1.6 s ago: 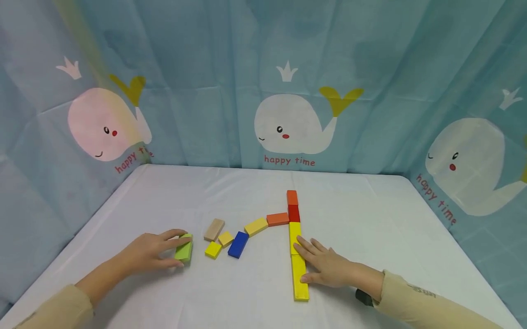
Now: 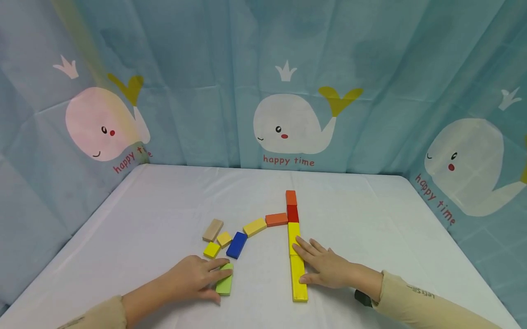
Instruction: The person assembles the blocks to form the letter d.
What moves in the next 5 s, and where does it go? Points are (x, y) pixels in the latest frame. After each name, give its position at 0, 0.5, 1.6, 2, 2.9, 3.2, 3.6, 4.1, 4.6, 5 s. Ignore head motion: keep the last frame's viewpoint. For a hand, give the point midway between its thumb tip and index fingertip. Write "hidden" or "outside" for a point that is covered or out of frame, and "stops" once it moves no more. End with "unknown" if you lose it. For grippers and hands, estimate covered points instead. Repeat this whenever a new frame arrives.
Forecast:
light green block: (225, 280) (232, 278) (234, 272) stops
plain wooden block: (212, 229) (212, 229) (212, 229) (213, 230) (208, 235) (217, 253) (235, 279) (258, 301) (260, 299) (261, 297)
left hand: (221, 290) (223, 285) (203, 243) (205, 237) (202, 241) (213, 258) (231, 283) (247, 306) (250, 317) (246, 308)

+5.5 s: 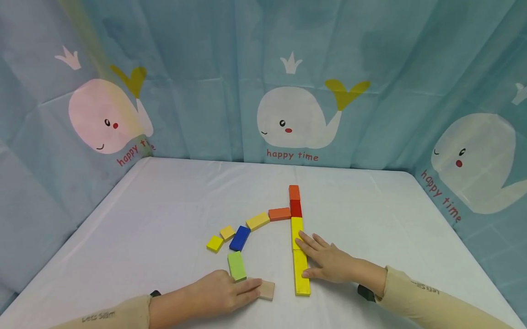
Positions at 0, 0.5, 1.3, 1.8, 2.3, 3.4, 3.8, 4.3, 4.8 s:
small bright yellow block: (215, 244) (215, 244) (215, 244) (216, 244) (216, 248) (281, 288) (284, 291) stops
left hand: (246, 300) (245, 298) (236, 283) (210, 250) (208, 252) (273, 293) (278, 302) (279, 307) (268, 299)

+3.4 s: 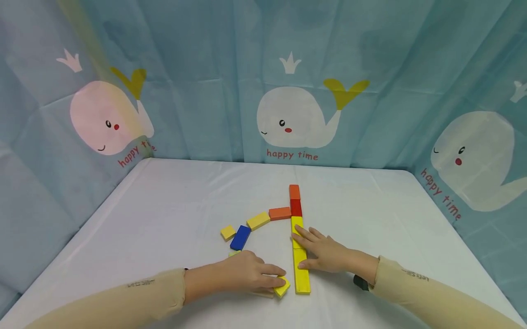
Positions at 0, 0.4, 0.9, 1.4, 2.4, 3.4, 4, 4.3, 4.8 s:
left hand: (274, 291) (278, 300) (280, 306) (269, 297) (245, 279) (226, 257) (225, 247) (221, 236) (223, 236)

